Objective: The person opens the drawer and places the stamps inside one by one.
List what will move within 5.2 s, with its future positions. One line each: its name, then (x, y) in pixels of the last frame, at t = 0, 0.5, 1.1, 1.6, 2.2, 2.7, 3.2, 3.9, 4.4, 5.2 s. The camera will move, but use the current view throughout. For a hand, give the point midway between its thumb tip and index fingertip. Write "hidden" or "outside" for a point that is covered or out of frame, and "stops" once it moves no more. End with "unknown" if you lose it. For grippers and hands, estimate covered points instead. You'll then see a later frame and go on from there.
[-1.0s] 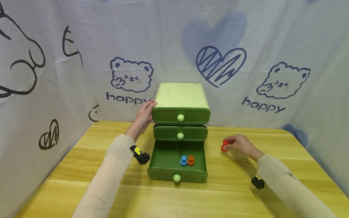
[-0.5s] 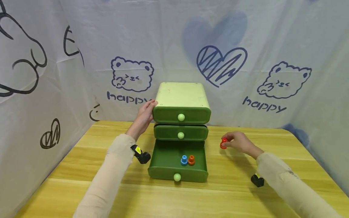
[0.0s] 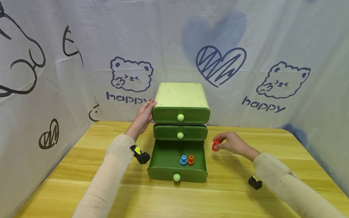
red stamp: (215, 145) (209, 147) (202, 147) (200, 148) (199, 150) (197, 147) (192, 149) (188, 152) stops
right hand: (211, 142) (204, 144) (197, 145) (195, 146) (194, 147) (193, 145) (189, 149) (186, 150) (187, 148) (177, 177)

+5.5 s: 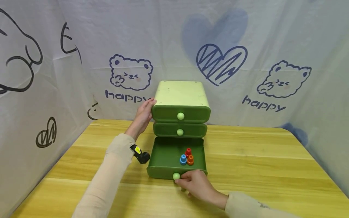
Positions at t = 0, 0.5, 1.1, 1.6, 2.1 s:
green drawer with round knob: (177, 168) (177, 165) (179, 157) (179, 149) (179, 145)
right hand: (174, 178) (174, 174) (176, 164) (176, 154) (176, 149)

